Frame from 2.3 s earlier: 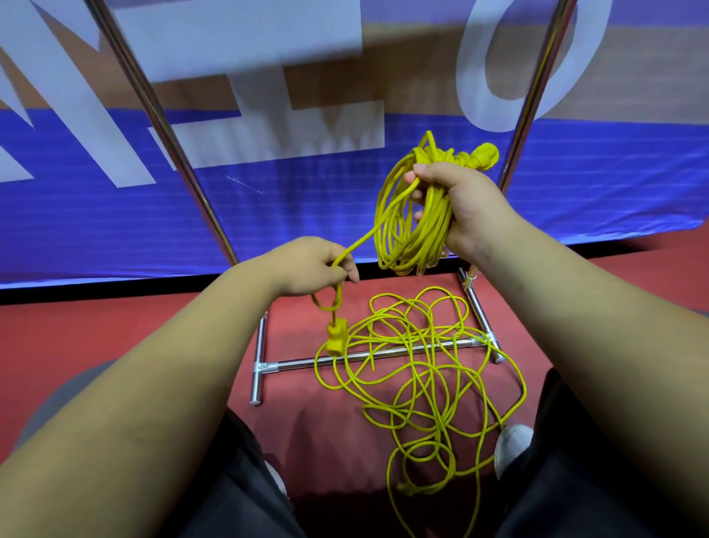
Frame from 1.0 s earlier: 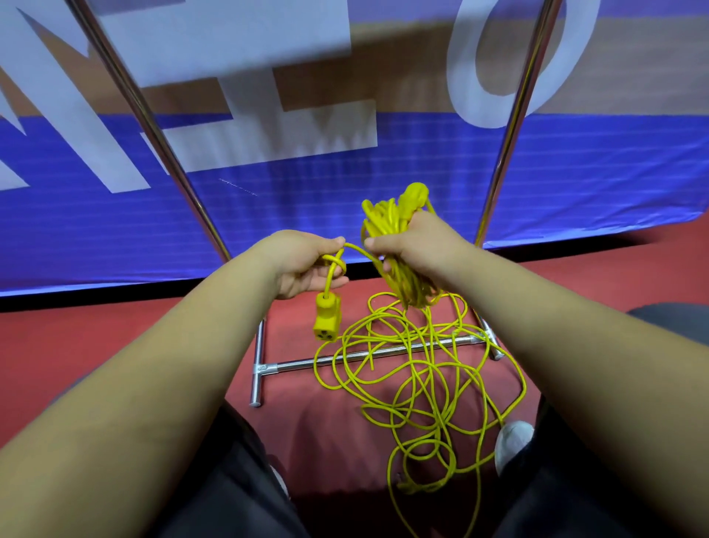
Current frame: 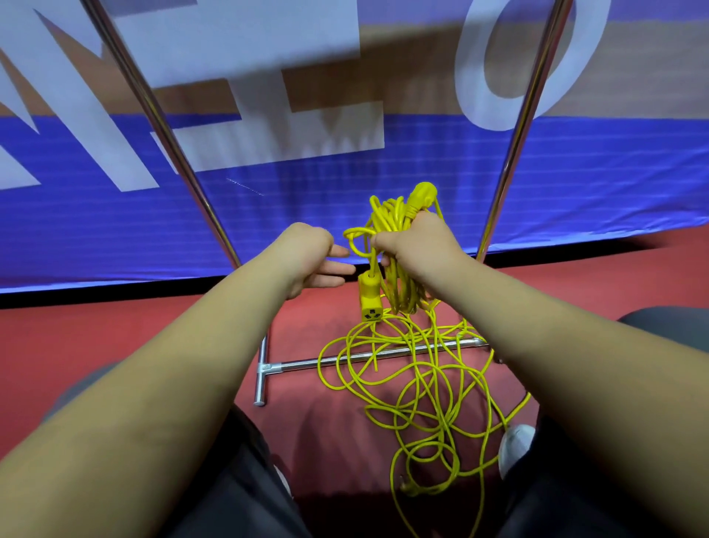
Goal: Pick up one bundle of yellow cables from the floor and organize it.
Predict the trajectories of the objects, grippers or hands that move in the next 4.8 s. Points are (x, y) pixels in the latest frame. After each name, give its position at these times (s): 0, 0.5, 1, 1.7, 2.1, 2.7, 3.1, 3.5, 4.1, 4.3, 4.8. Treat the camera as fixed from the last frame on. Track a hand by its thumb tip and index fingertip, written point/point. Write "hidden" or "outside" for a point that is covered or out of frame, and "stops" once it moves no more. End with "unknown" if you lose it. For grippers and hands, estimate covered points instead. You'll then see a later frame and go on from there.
yellow extension cable: (397, 253) (419, 242) (407, 233) (388, 248) (403, 255) (399, 242) (405, 229) (408, 227) (402, 218) (399, 208) (426, 223)
left hand: (334, 246)/(336, 245) (388, 298)/(388, 270) (383, 255)/(358, 246) (357, 250)/(343, 254) (284, 265)/(301, 259) (374, 342)/(377, 299) (365, 297)/(342, 280) (407, 374)/(414, 365) (345, 298)/(344, 308) (332, 329)/(340, 335) (320, 250)/(327, 265)
right hand: (381, 244)/(386, 255) (398, 209)/(402, 220) (389, 242)/(399, 255) (375, 247)/(398, 252) (395, 233)/(394, 248) (394, 198)/(398, 202) (418, 182)/(423, 189) (426, 175)/(430, 181) (435, 165)/(431, 170) (449, 149)/(440, 156) (426, 181)/(431, 192)

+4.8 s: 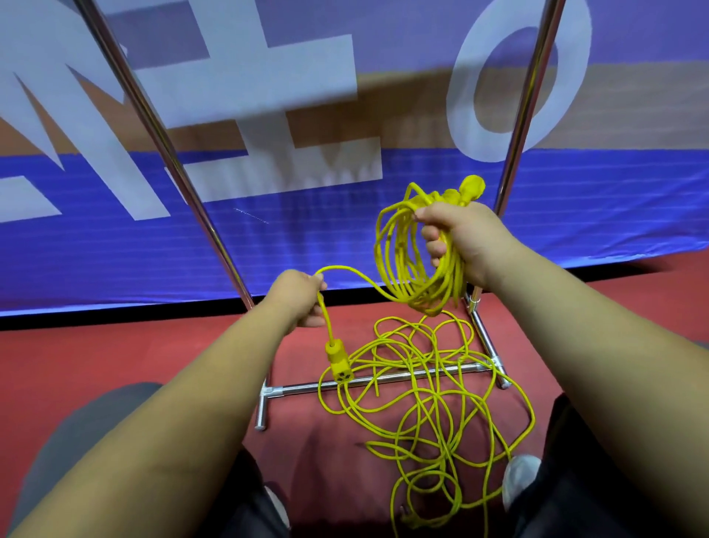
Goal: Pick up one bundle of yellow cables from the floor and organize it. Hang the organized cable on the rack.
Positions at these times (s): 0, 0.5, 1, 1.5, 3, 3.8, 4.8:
yellow extension cable: (419, 253) (395, 298) (380, 320) (372, 329) (365, 297) (224, 92) outside
left hand: (319, 277)/(326, 291) (349, 256)/(352, 271) (355, 259)/(354, 279) (338, 320)/(381, 242) (352, 273)/(348, 237) outside outside
right hand: (417, 214)/(421, 225) (384, 283)/(388, 293) (368, 284)/(352, 291) (355, 309)/(373, 312) (359, 266)/(369, 255) (251, 18)/outside outside

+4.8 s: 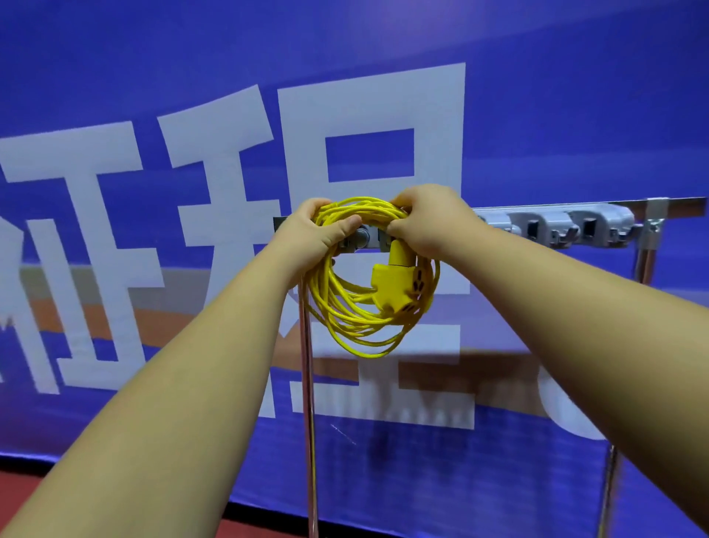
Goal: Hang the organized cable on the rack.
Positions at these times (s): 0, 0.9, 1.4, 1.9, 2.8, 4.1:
left hand: (358, 218)/(335, 207) (336, 221)/(336, 189) (332, 220)/(336, 199) (331, 226)/(325, 220) (331, 224)/(331, 226) (326, 258)/(306, 250)
right hand: (397, 224)/(396, 224) (387, 220)/(382, 220) (389, 211)/(388, 198) (400, 229)/(388, 199) (392, 226)/(390, 211) (397, 249)/(413, 222)

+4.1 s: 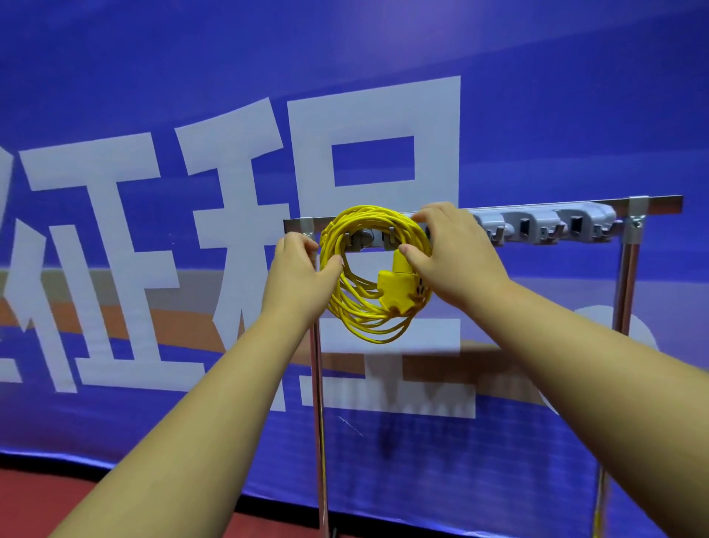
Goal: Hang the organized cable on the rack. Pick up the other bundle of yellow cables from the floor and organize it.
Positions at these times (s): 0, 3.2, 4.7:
yellow extension cable: (374, 273) hidden (398, 371)
left hand: (337, 254)/(318, 248) outside (435, 477)/(451, 507)
right hand: (402, 245)/(415, 221) outside (479, 510)/(484, 537)

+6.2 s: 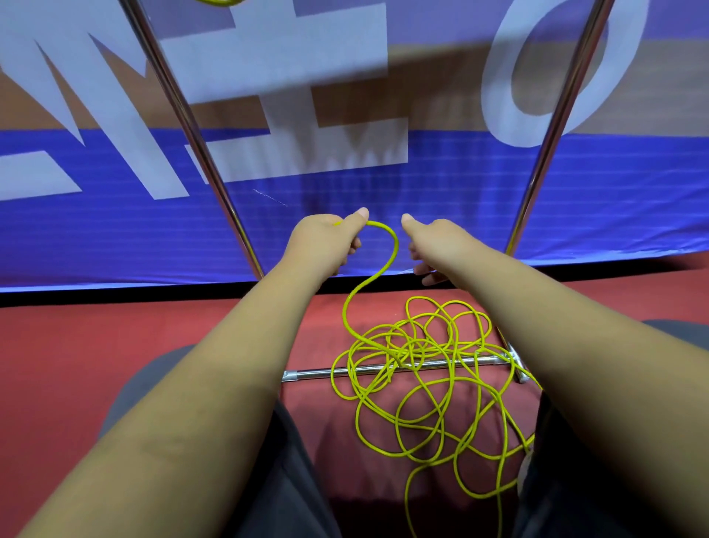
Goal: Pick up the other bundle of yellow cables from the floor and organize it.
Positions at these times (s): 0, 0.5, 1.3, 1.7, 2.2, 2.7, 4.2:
yellow extension cable: (427, 377) (430, 374) (438, 366) (434, 366) (433, 368) (432, 368) (437, 365)
left hand: (363, 208)/(356, 243) (411, 288)/(391, 314) (334, 187)/(345, 221) (342, 184)/(361, 206) (383, 251)/(369, 249) (384, 241)/(376, 244) (390, 251)/(386, 261)
right hand: (406, 213)/(409, 250) (411, 239)/(400, 244) (419, 246)/(416, 256) (428, 261)/(419, 243) (430, 230)/(433, 210) (394, 278)/(396, 269) (425, 215)/(422, 234)

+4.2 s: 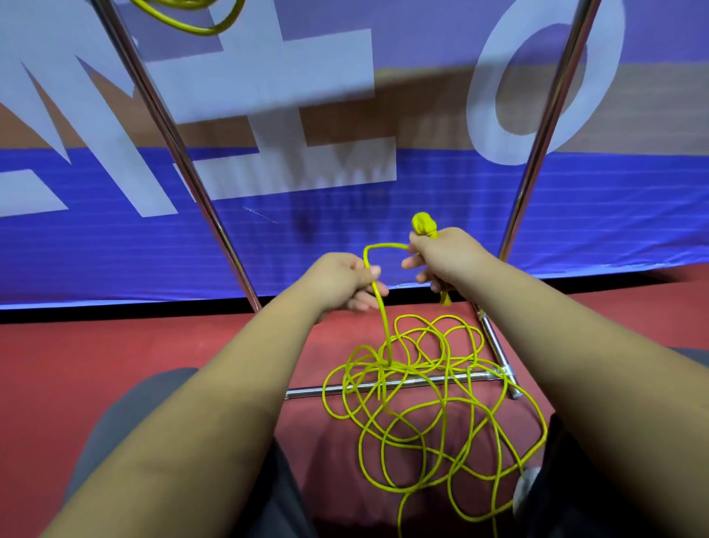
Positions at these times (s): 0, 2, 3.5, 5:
left hand: (378, 270)/(374, 280) (306, 292)/(314, 292) (346, 274)/(348, 274) (306, 278)/(324, 269)
right hand: (412, 234)/(410, 252) (404, 231)/(392, 245) (374, 260)/(383, 270) (403, 211)/(388, 225)

